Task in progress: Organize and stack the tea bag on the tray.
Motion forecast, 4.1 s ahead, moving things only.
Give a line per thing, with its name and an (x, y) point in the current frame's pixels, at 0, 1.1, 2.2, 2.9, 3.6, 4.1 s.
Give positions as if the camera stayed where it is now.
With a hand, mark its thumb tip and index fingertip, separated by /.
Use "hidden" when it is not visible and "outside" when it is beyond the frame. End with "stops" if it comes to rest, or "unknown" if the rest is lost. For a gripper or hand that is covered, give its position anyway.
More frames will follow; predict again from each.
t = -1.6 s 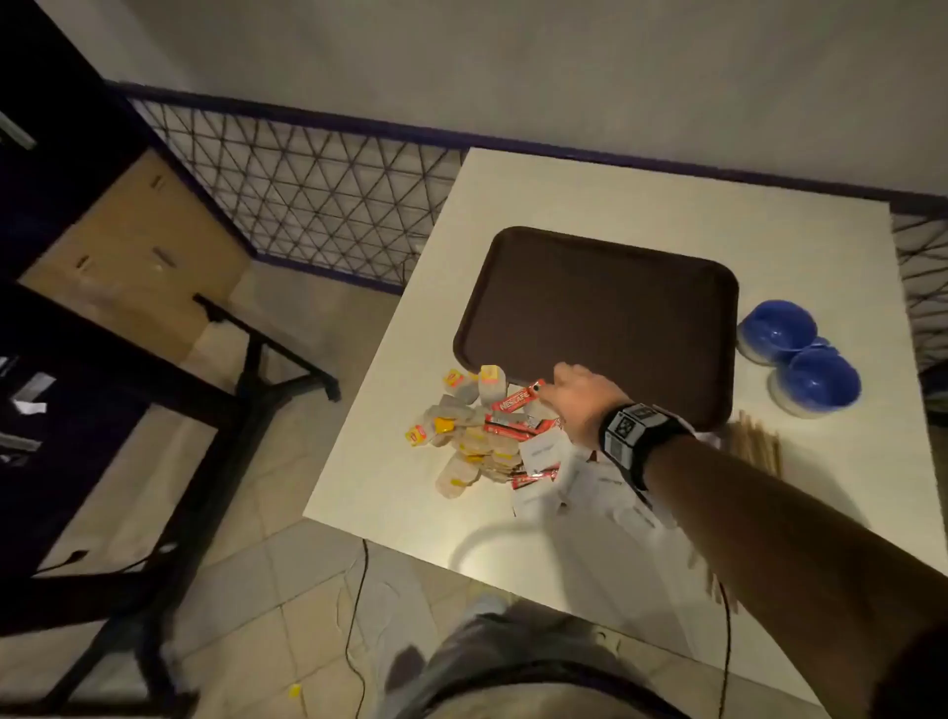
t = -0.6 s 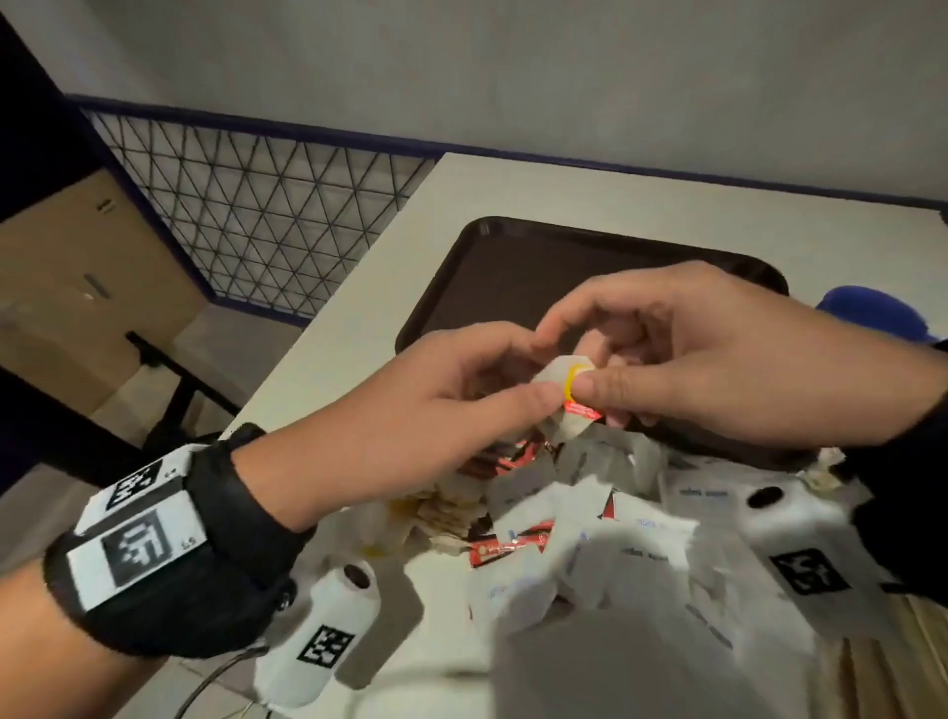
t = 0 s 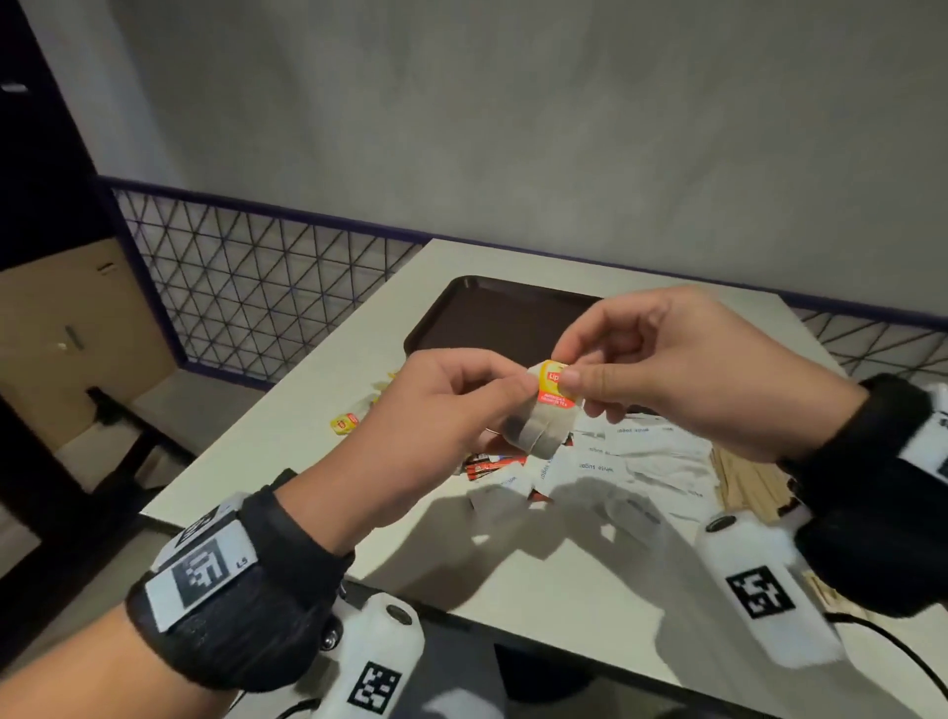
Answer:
tea bag with yellow tag: (544, 411) (491, 250) (472, 283) stops
small stack of tea bags: (445, 376) (445, 376) (445, 376) (454, 362) (452, 368) (452, 425)
left hand: (525, 382)/(541, 408) (402, 247)/(404, 237) (411, 287)/(410, 288) (433, 266)/(436, 266) (419, 256)/(426, 256) (436, 269)/(446, 275)
right hand: (559, 384)/(558, 372) (470, 233)/(481, 233) (453, 306)/(467, 311) (453, 348)/(449, 340) (412, 449)/(484, 411) (448, 435)/(465, 446)

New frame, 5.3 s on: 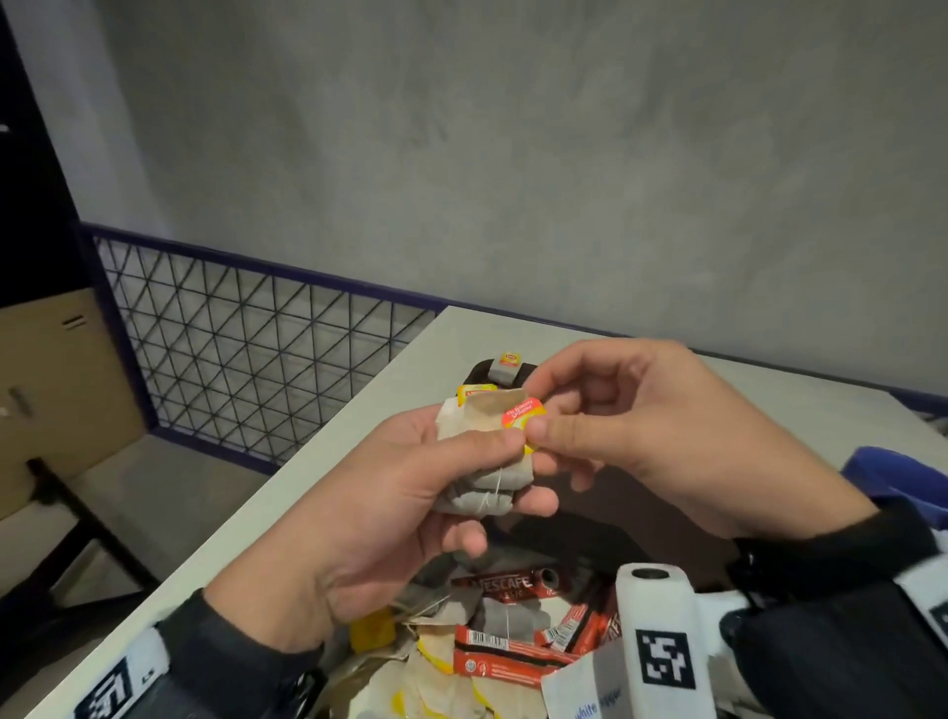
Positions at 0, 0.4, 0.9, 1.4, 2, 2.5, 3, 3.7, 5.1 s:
small stack of tea bags: (484, 452) (483, 453) (472, 435) (483, 441) (486, 443) (405, 394) (397, 385) (460, 443) (441, 423)
left hand: (522, 434)/(549, 431) (504, 406)/(537, 423) (489, 392)/(513, 403) (506, 402)/(529, 410) (511, 408)/(530, 425) (429, 348)/(437, 365) (407, 334)/(422, 350) (500, 398)/(512, 418) (518, 443)/(511, 451)
right hand: (525, 437)/(524, 412) (538, 423)/(525, 393) (545, 410)/(538, 387) (547, 397)/(526, 342) (544, 399)/(529, 381) (480, 470)/(487, 455) (491, 440)/(486, 421) (521, 414)/(493, 382) (524, 421)/(517, 412)

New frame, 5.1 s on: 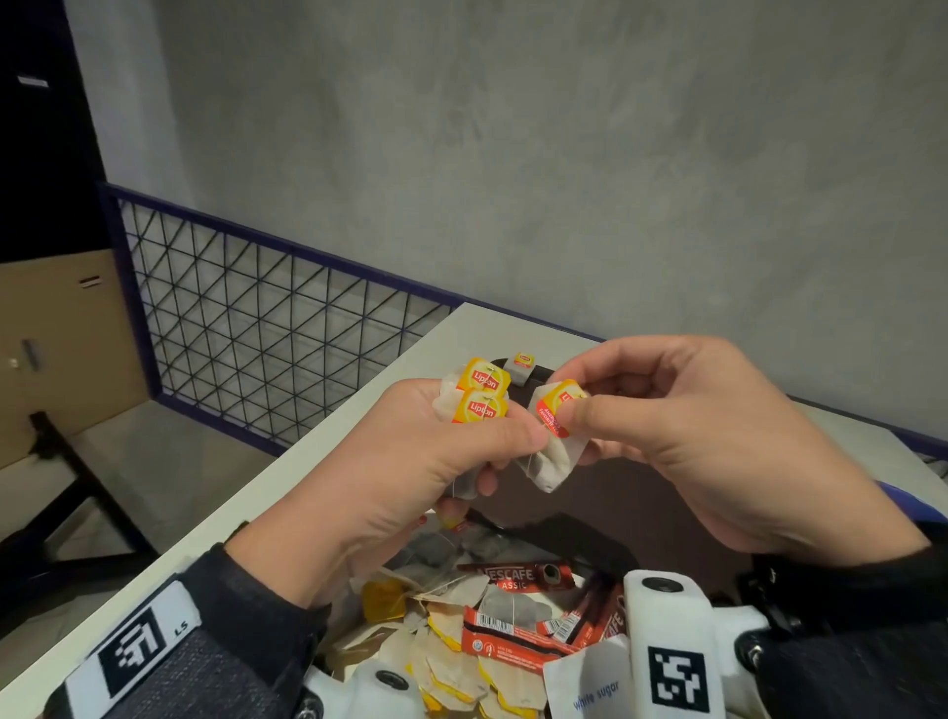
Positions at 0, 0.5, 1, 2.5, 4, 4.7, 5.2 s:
small stack of tea bags: (474, 411) (478, 415) (453, 397) (411, 406) (470, 388) (468, 384) (416, 397)
tea bag with yellow tag: (554, 434) (555, 435) (560, 433) (521, 375) hidden hidden (484, 369)
tea bag with yellow tag: hidden hidden hidden hidden (494, 397) (501, 394) (526, 291)
left hand: (546, 437)/(538, 444) (550, 443)/(538, 448) (534, 405)/(528, 397) (425, 389)/(435, 380) (486, 356)/(509, 371) (501, 371)/(518, 385) (430, 378)/(445, 372)
right hand: (553, 417)/(548, 407) (551, 417)/(549, 407) (554, 422)/(559, 401) (519, 369)/(529, 371) (517, 373)/(528, 345) (515, 366)/(525, 376) (532, 280)/(538, 280)

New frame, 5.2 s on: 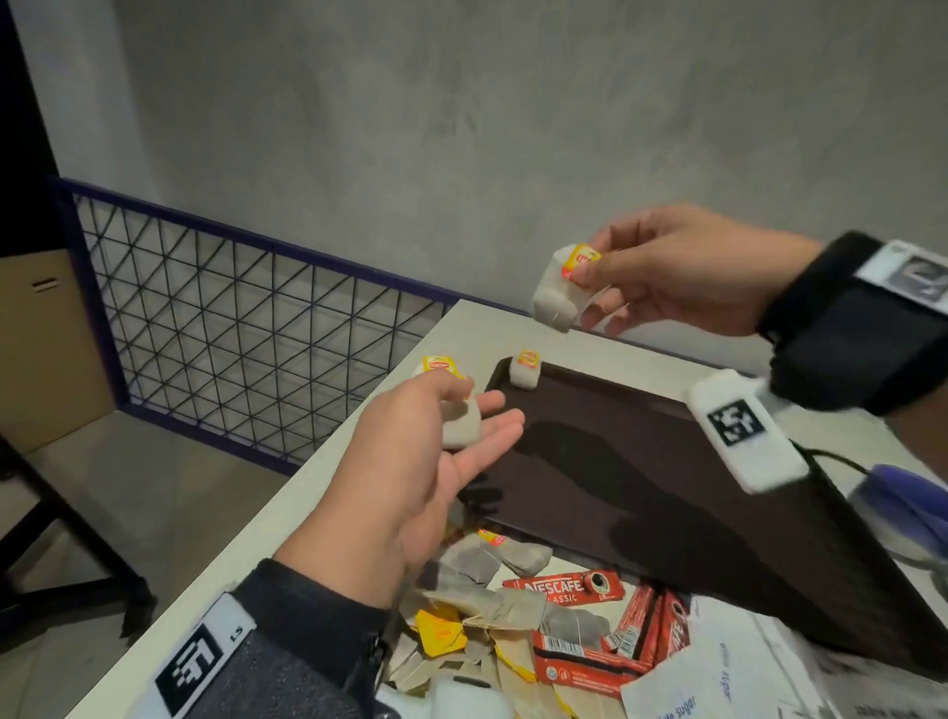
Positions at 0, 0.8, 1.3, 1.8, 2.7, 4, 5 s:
small stack of tea bags: (452, 405) (434, 402) (442, 394) (474, 386) (529, 397) (540, 397) (545, 395)
tea bag with yellow tag: (564, 288) (524, 372) (517, 371) hidden hidden hidden hidden
left hand: (469, 385)/(479, 377) (428, 356)/(452, 361) (443, 388)/(460, 362) (474, 368)/(495, 363) (517, 366)/(546, 374) (527, 369)/(552, 377) (508, 373)/(542, 383)
right hand: (571, 276)/(577, 276) (517, 375)/(541, 372) (517, 385)/(525, 376) (493, 342)/(493, 339) (553, 360)/(535, 358) (555, 373)/(556, 374) (558, 367)/(566, 362)

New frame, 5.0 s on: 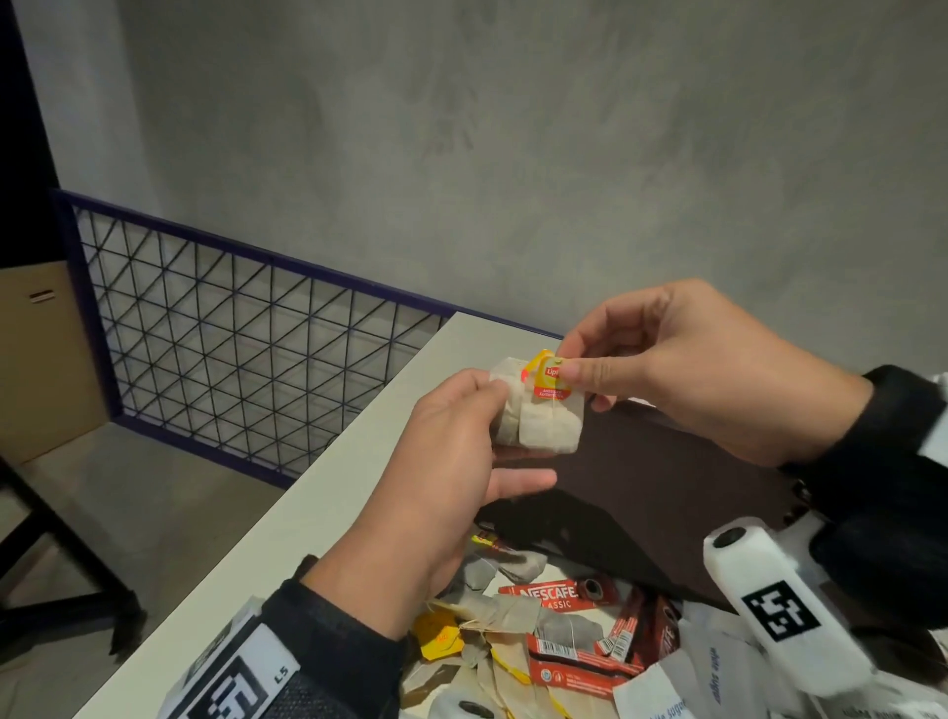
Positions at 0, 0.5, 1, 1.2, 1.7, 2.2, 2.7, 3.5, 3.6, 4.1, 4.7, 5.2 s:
small stack of tea bags: (539, 405) (548, 416) (554, 423) (549, 412) (526, 404) (522, 409) (529, 375) (512, 390) (513, 388) (512, 390) stops
bunch of tea bags: hidden hidden hidden hidden hidden hidden hidden hidden hidden hidden (527, 686) (526, 662)
left hand: (504, 383)/(536, 393) (516, 392)/(549, 398) (525, 384)/(551, 404) (516, 382)/(543, 394) (519, 383)/(546, 380) (518, 398)/(545, 392) (457, 363)/(463, 349) (455, 370)/(465, 370) (455, 369)/(465, 372) (460, 374)/(467, 374) (453, 338)/(462, 345) outside
right hand: (551, 377)/(559, 372) (555, 387)/(557, 383) (548, 398)/(552, 396) (557, 388)/(562, 386) (533, 376)/(536, 371) (529, 388)/(530, 384) (541, 371)/(540, 365) (508, 424)/(521, 393) (510, 424)/(518, 402) (502, 410)/(515, 378) (540, 461)/(532, 435) outside/(511, 712)

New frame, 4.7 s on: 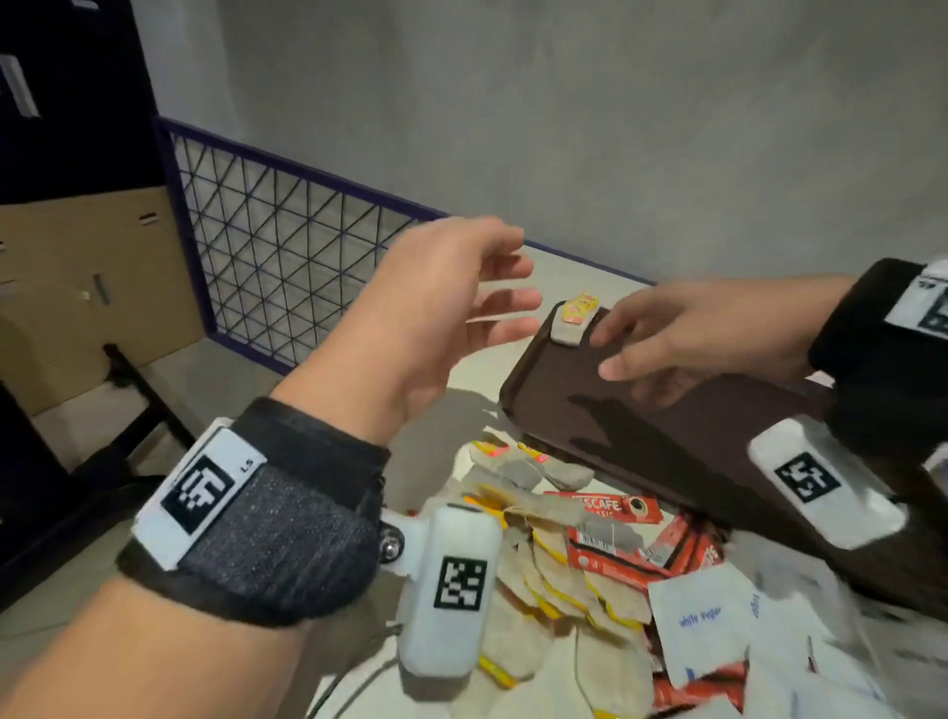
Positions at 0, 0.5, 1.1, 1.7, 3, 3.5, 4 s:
bunch of tea bags: (563, 578) (564, 554) (528, 522) (608, 431) outside outside outside
left hand: (519, 236)/(527, 244) (444, 555)/(454, 573) (451, 700)/outside (457, 684)/outside outside outside outside
right hand: (597, 377)/(591, 354) (535, 705)/(547, 579) (556, 546)/(589, 581) (651, 449)/(659, 478) outside outside outside

